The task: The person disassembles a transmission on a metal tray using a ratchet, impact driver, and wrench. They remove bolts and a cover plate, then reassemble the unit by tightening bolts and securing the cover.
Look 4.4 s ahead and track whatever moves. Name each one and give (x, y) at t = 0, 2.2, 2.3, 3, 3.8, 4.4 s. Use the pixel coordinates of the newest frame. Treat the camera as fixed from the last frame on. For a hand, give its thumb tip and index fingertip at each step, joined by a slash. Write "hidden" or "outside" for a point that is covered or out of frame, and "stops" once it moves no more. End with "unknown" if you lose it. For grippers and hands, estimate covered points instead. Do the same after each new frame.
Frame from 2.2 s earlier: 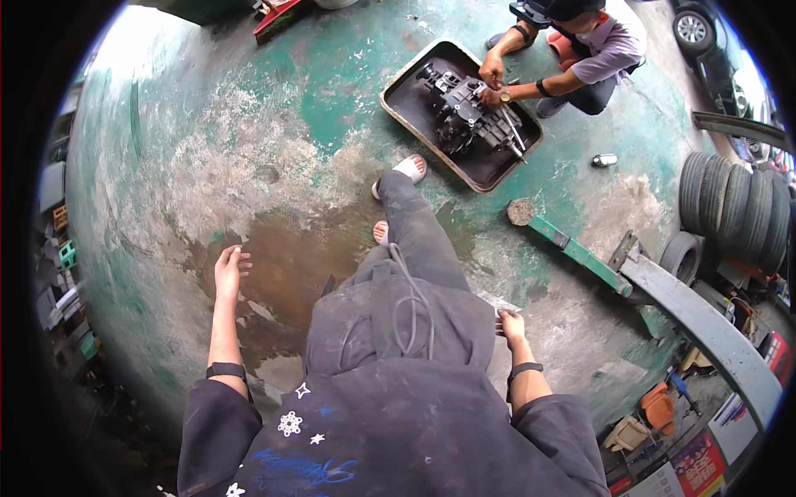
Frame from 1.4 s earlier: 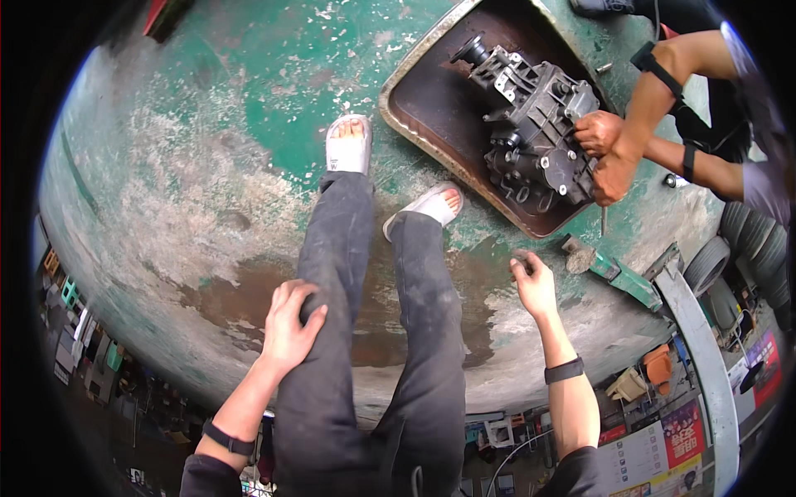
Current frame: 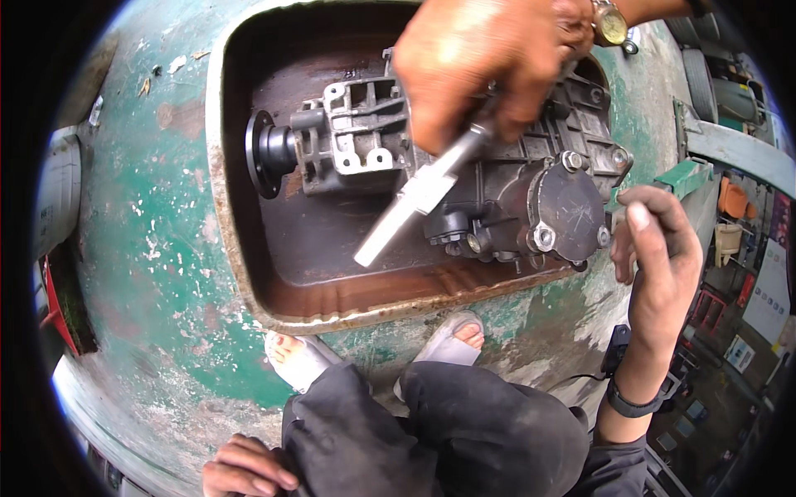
silver hand ratchet wrench: (435, 180) hidden hidden hidden (633, 143) (577, 275)
left hand: outside/(265, 487) (237, 441)/(250, 427) (244, 421)/(257, 417) (242, 346)/(252, 337) unknown
right hand: (630, 209)/(621, 199) (547, 110)/(546, 98) (545, 106)/(543, 93) unknown

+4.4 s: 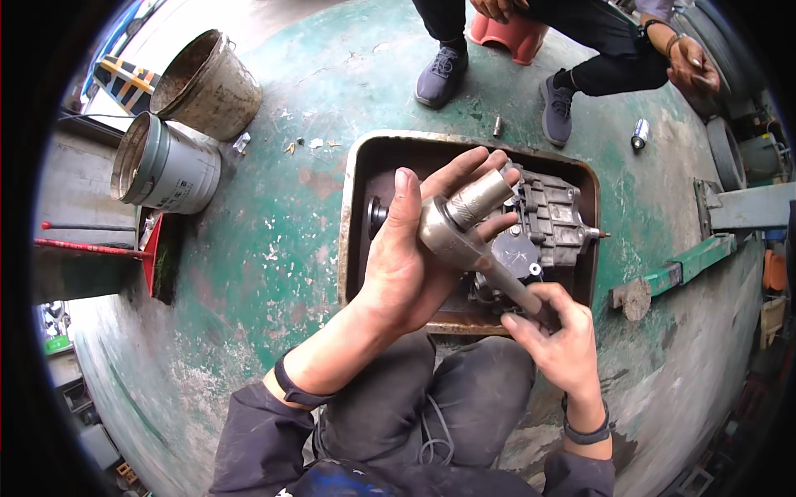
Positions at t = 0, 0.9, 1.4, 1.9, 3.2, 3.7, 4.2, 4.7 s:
silver hand ratchet wrench: (485, 258) (555, 187) (541, 174) (544, 198) (619, 234) hidden hidden hidden
left hand: (389, 163)/(483, 152) (526, 194)/(523, 181) (518, 197)/(520, 166) (518, 196)/(526, 172) (307, 364)/(310, 364) (322, 401)/(325, 399) outside outside
right hand: (507, 322)/(526, 299) (556, 203)/(569, 203) (558, 180)/(553, 164) (535, 208)/(538, 193) (617, 236)/(620, 236) (622, 257)/(621, 255) (617, 287)/(605, 280) outside

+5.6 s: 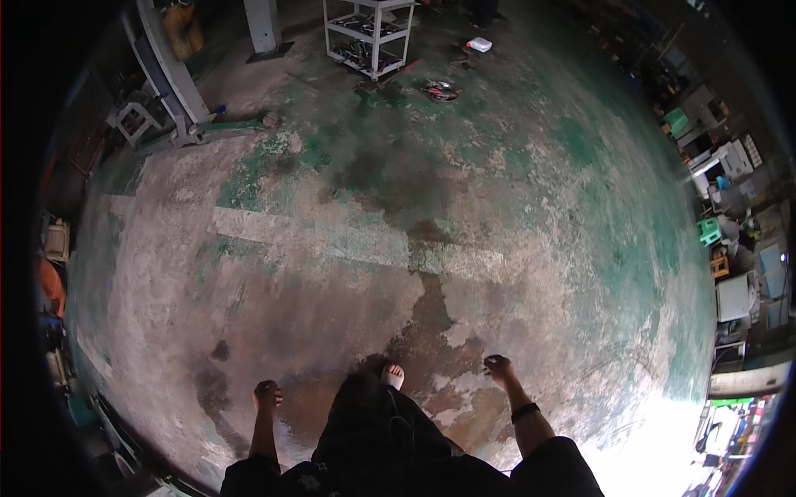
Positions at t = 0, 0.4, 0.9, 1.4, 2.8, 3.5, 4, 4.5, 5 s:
red and black cordless ratchet: hidden hidden (436, 86) (440, 88) (182, 451) outside outside outside outside
left hand: (272, 381)/(272, 381) (294, 296)/(297, 301) (357, 153)/(357, 158) (484, 157)/(491, 160) (195, 484)/(181, 465) outside outside outside outside
right hand: (482, 360)/(482, 360) (446, 187)/(446, 186) (454, 98)/(454, 98) (440, 94)/(442, 90) (195, 417)/(198, 433) outside outside outside outside

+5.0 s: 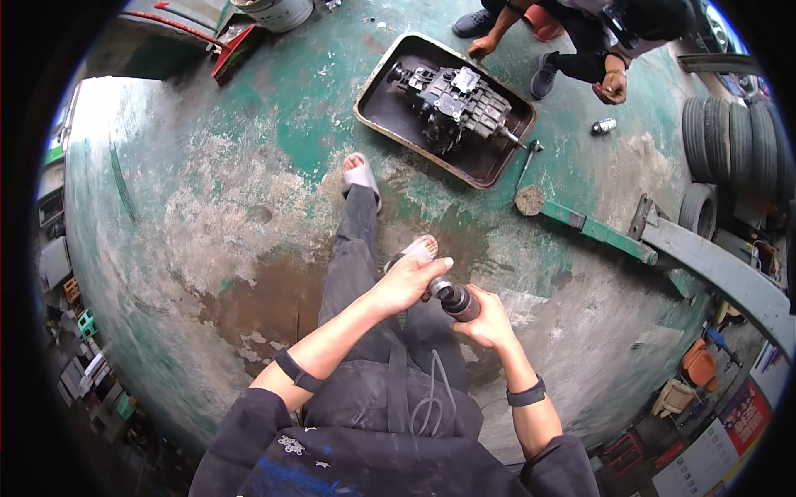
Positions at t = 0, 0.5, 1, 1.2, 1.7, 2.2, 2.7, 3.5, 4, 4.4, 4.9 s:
red and black cordless ratchet: (456, 299) (493, 193) (515, 158) (509, 158) (504, 159) (490, 132) (478, 122) (487, 121) (487, 108) (487, 101) (481, 108)
deep steel socket: hidden hidden hidden hidden (496, 51) (457, 79) (459, 86) (462, 102) hidden hidden hidden
left hand: (448, 262)/(438, 288) (409, 88)/(404, 96) (479, 49)/(467, 47) (487, 50)/(479, 50) (499, 46)/(500, 53) (449, 81)/(459, 74) (456, 91)/(461, 84) (464, 101)/(467, 108) (484, 71)/(477, 90) (489, 60)/(493, 75) (479, 72)/(486, 73)
right hand: (456, 320)/(461, 291) (481, 202)/(487, 192) (499, 163)/(510, 154) (491, 161)/(508, 152) (485, 161)/(501, 152) (483, 140)/(480, 130) (470, 134)/(467, 120) (490, 143)/(487, 129) (490, 132)/(485, 121) (490, 120)/(486, 111) (486, 131)/(479, 122)

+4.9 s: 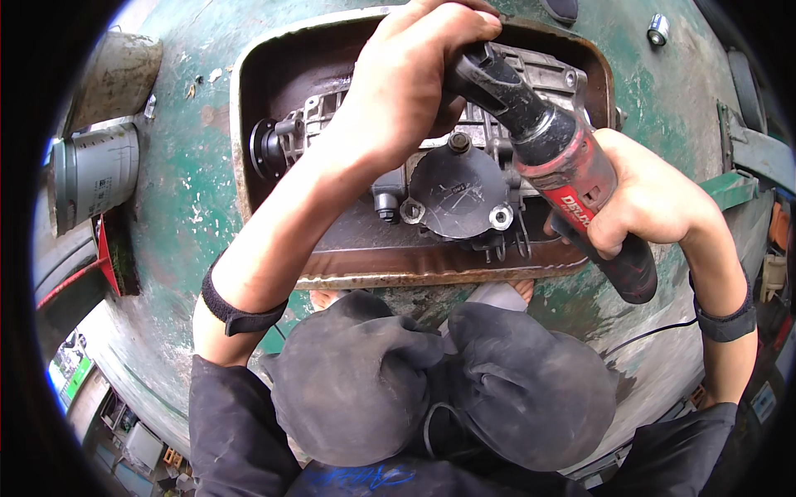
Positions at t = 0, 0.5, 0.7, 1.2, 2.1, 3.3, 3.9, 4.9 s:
red and black cordless ratchet: (567, 168) (587, 100) (549, 84) (522, 48) (523, 60) (599, 50) (576, 82) (445, 40)
deep steel socket: hidden hidden hidden (416, 78) (418, 78) hidden (473, 80) (466, 81)
left hand: (479, 9)/(496, 10) outside/(495, 26) outside/(465, 27) (406, 15)/(433, 25) (401, 10)/(427, 28) outside (456, 0)/(481, 19) (417, 11)/(447, 18)
right hand: (607, 245)/(558, 196) (615, 156)/(590, 128) (586, 137)/(578, 116) (574, 85)/(563, 72) (567, 95)/(569, 90) (624, 62)/(624, 57) (617, 110)/(612, 103) (603, 75)/(594, 70)

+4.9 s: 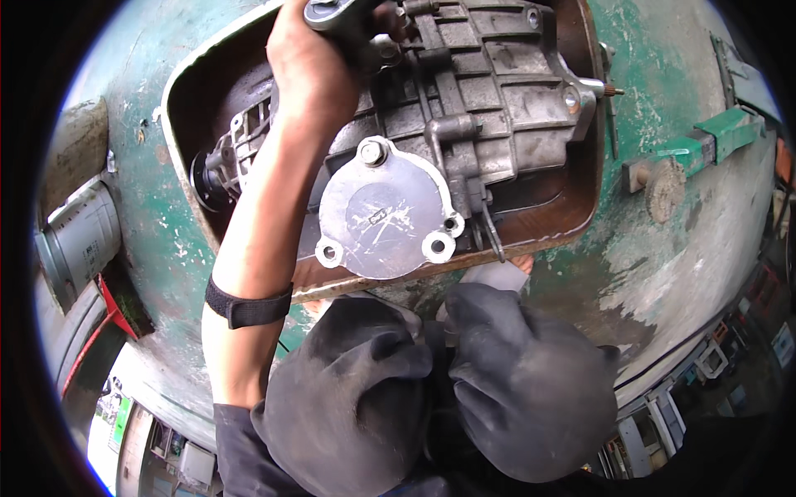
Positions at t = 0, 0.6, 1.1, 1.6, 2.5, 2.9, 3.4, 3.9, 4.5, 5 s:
red and black cordless ratchet: (342, 12) (643, 1) (552, 2) (615, 7) outside outside outside outside outside outside
deep steel socket: (384, 52) (389, 27) (394, 6) hidden hidden hidden hidden hidden hidden hidden
right hand: (571, 5)/(557, 0) (597, 1)/outside (553, 57)/(557, 29) (568, 9)/(566, 4) outside outside outside outside outside outside

